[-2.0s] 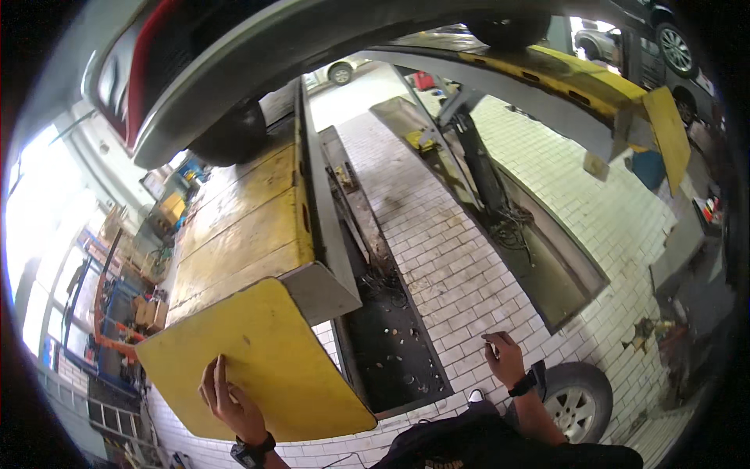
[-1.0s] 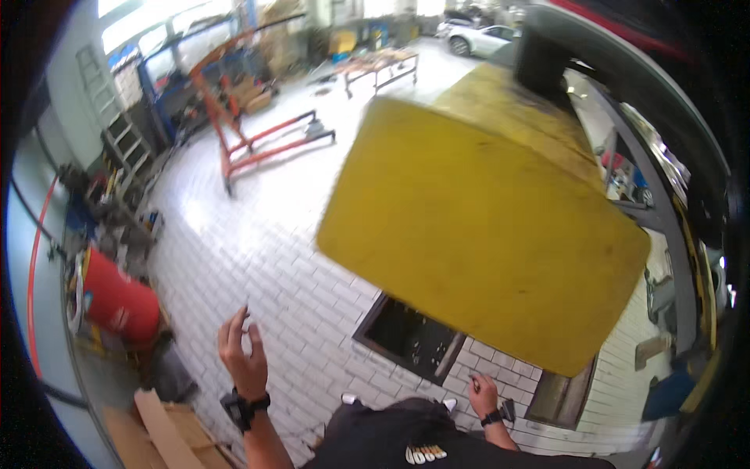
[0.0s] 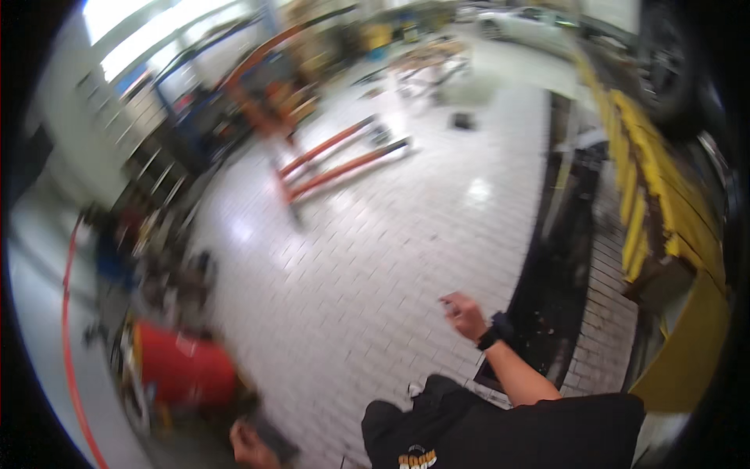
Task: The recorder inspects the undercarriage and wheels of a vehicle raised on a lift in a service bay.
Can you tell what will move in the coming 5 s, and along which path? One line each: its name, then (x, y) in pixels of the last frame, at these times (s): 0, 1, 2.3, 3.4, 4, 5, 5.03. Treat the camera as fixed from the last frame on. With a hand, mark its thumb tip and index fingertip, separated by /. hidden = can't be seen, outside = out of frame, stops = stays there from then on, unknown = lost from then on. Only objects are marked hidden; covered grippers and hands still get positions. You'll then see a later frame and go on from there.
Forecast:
left hand: (242, 427)/(242, 420) (329, 149)/(332, 147) (429, 65)/(431, 64) (492, 47)/(493, 48) (497, 52)/(498, 54) (509, 41)/(509, 42) (507, 42)/(507, 43)
right hand: (448, 313)/(441, 302) (532, 247)/(535, 244) (523, 116)/(528, 119) (543, 66)/(545, 66) (547, 53)/(547, 53) (550, 46)/(551, 46) (549, 46)/(550, 46)

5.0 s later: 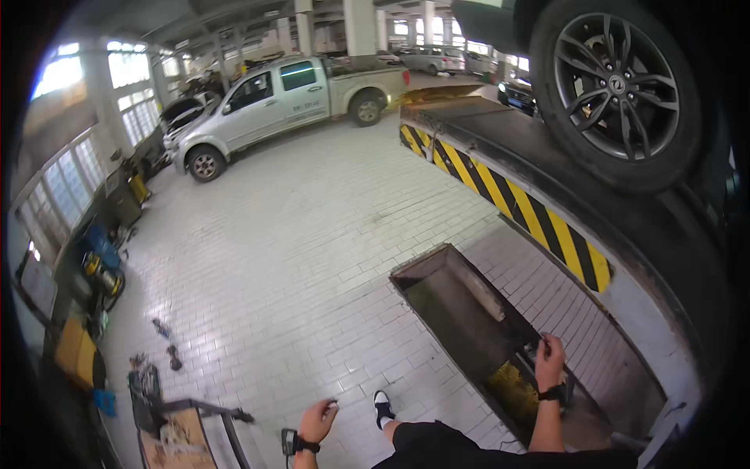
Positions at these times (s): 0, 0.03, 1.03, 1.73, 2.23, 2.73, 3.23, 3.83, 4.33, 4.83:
left hand: (337, 408)/(334, 400) (326, 405)/(323, 397) (280, 195)/(282, 195) (315, 165)/(317, 167) (386, 135)/(388, 137) (418, 132)/(421, 135) (450, 123)/(452, 126) (489, 134)/(491, 136) (487, 139)/(489, 141) (488, 142)/(490, 145)
right hand: (545, 341)/(545, 334) (532, 332)/(532, 326) (382, 189)/(384, 186) (382, 151)/(384, 148) (410, 151)/(414, 149) (441, 139)/(444, 138) (467, 121)/(471, 119) (481, 117)/(485, 116) (487, 121)/(491, 120) (486, 122)/(491, 122)

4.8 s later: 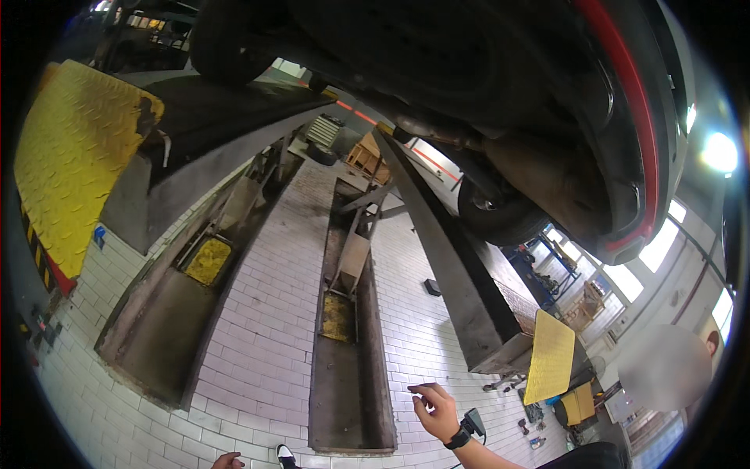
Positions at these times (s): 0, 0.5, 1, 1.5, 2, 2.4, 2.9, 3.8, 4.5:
left hand: (235, 464)/(237, 456) (249, 463)/(251, 455) (261, 460)/(262, 453) (260, 465)/(260, 458) outside/(262, 467) outside/(254, 467) outside/(243, 462) (139, 411)/(139, 400) (416, 151)/(440, 137)
right hand: (416, 401)/(412, 389) (414, 405)/(411, 393) (428, 407)/(424, 400) (428, 409)/(424, 400) (420, 413)/(416, 406) (407, 412)/(406, 404) (403, 416)/(402, 407) (405, 398)/(408, 388) (401, 421)/(404, 412)

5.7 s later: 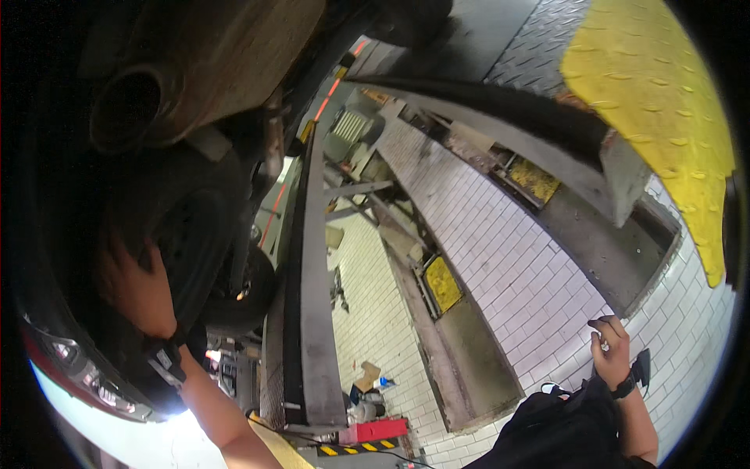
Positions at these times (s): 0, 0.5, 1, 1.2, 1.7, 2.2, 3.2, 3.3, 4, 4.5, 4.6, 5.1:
left hand: (141, 238)/(109, 221) (142, 244)/(109, 233) (147, 233)/(112, 218) (168, 245)/(132, 223) (441, 374)/(444, 358) (403, 376)/(402, 365) (395, 388)/(390, 372) (394, 389)/(389, 373) (389, 399)/(382, 384) stops
right hand: (598, 336)/(594, 325) (611, 338)/(610, 326) (623, 334)/(619, 322) (621, 331)/(617, 319) (621, 321)/(618, 308) (600, 319)/(593, 305) (604, 321)/(598, 305) (603, 321)/(597, 305) (602, 322)/(597, 311) (602, 330)/(597, 317) (601, 333)/(596, 318) (565, 351)/(559, 339)

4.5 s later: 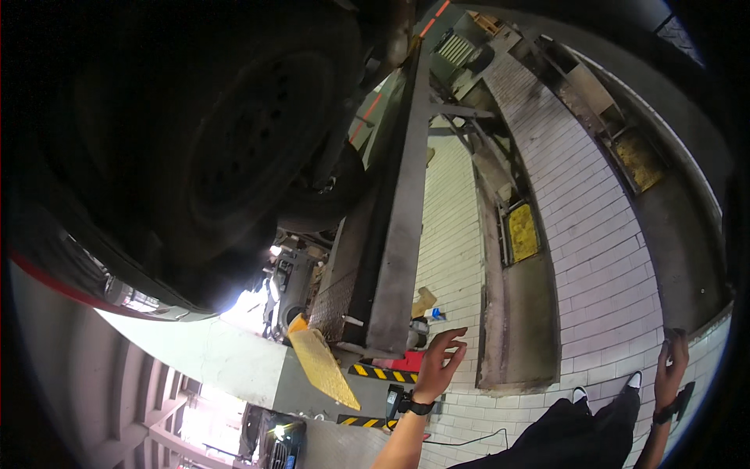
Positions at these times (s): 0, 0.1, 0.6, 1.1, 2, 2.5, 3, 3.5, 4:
left hand: (464, 349)/(462, 331) (461, 348)/(460, 330) (458, 342)/(456, 326) (457, 344)/(456, 331) (468, 361)/(468, 347) (471, 360)/(472, 345) (476, 359)/(475, 348) (468, 366)/(469, 354) (487, 395)/(484, 381)
right hand: (669, 348)/(671, 332) (669, 350)/(672, 332) (646, 353)/(648, 337) (627, 360)/(627, 345) (585, 347)/(584, 334) (587, 352)/(586, 338) (582, 342)/(576, 328) (571, 329)/(565, 318) (581, 334)/(572, 323)

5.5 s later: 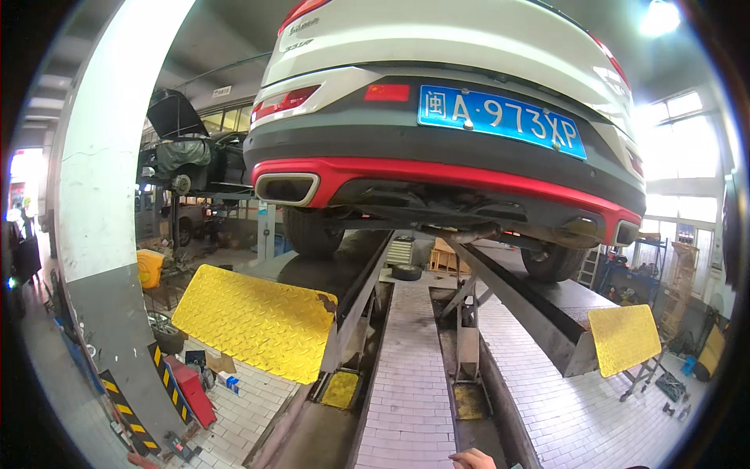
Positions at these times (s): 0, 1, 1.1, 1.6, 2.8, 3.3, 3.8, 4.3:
left hand: outside outside outside outside outside (493, 445)/(491, 440) (516, 439)/(511, 440) (508, 434)/(503, 434)
right hand: (461, 463)/(456, 458) outside/(434, 465) outside/(436, 465) (442, 468)/(437, 464) (523, 455)/(520, 451) (580, 457)/(580, 452) (595, 459)/(595, 454) (594, 459)/(595, 453)

